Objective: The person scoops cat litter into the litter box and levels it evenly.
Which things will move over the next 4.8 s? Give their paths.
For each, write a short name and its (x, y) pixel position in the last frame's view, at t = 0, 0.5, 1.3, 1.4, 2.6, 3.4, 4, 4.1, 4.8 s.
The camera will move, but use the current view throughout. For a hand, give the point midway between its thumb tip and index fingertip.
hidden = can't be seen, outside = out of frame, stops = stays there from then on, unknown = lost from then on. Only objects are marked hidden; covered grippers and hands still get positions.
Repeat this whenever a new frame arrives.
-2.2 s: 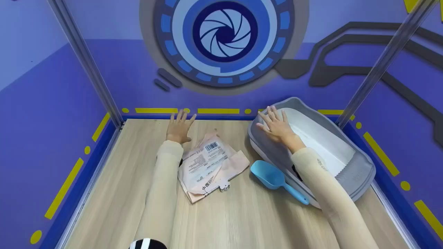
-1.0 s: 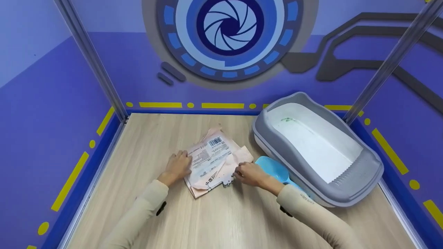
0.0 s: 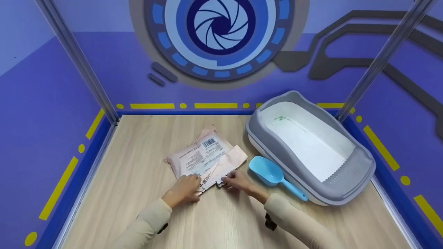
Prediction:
white bag sealing clip: (221, 182) (221, 182) (221, 182) (221, 182) (224, 182) (231, 185) stops
right hand: (226, 183) (222, 181) (221, 182) (221, 182) (226, 185) (234, 186) (235, 193) stops

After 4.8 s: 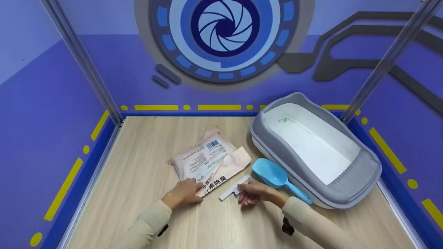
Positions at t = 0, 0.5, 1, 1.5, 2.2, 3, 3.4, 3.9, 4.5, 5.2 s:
right hand: (241, 196) (235, 169) (234, 157) (239, 159) (242, 160) (251, 161) (250, 158) (256, 166) (263, 176) (262, 180)

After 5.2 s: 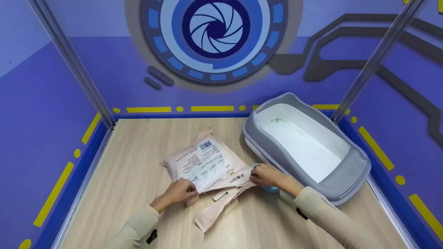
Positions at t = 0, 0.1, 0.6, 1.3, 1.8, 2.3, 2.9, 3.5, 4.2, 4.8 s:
blue plastic scoop: (270, 182) (270, 182) (270, 182) (270, 182) (270, 182) (270, 182) (270, 182) (270, 182) (256, 195) (263, 176)
left hand: (200, 196) (200, 195) (199, 197) (202, 195) (202, 188) stops
right hand: (255, 180) (253, 179) (248, 179) (247, 180) (245, 177) (249, 175) (248, 175) (244, 178) (255, 189) (265, 191)

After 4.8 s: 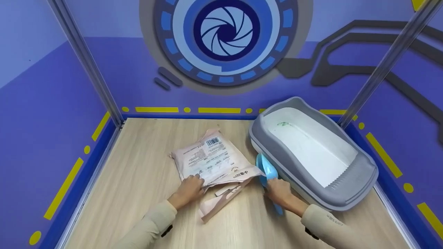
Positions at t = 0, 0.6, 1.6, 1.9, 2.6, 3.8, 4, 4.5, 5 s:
left hand: (204, 189) (201, 189) (198, 191) (197, 193) (198, 193) (198, 173) (196, 170) (195, 158) (197, 172)
right hand: (270, 194) (277, 194) (285, 192) (285, 189) (237, 187) (248, 164) (246, 158) (246, 155) (251, 163)

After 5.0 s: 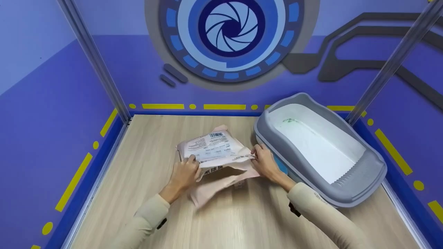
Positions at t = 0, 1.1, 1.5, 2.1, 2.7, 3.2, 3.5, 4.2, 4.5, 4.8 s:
blue plastic scoop: (281, 168) (281, 168) (281, 168) (281, 168) (281, 168) (277, 171) (276, 170) (272, 167) (272, 158) (272, 154)
left hand: (201, 167) (204, 166) (205, 163) (205, 157) (208, 165) stops
right hand: (256, 159) (241, 176) (239, 174) (244, 188) (261, 182) (293, 190) (290, 188) (281, 180) (283, 173) (284, 170)

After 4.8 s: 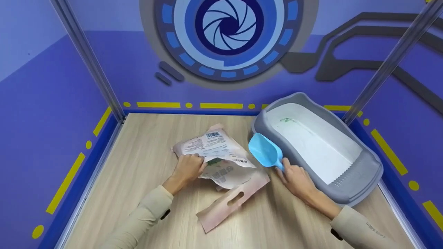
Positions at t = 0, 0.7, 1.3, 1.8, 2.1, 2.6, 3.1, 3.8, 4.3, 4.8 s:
blue plastic scoop: (271, 156) (260, 181) (244, 180) (235, 171) (230, 171) (227, 170) (227, 170) (228, 164) (225, 160) (223, 162)
left hand: (206, 166) (206, 166) (204, 164) (206, 162) (206, 160) (208, 164) (208, 167) (211, 161) (208, 155) (207, 156)
right hand: (282, 170) (275, 191) (258, 189) (243, 179) (237, 178) (234, 178) (231, 177) (230, 171) (231, 165) (227, 163)

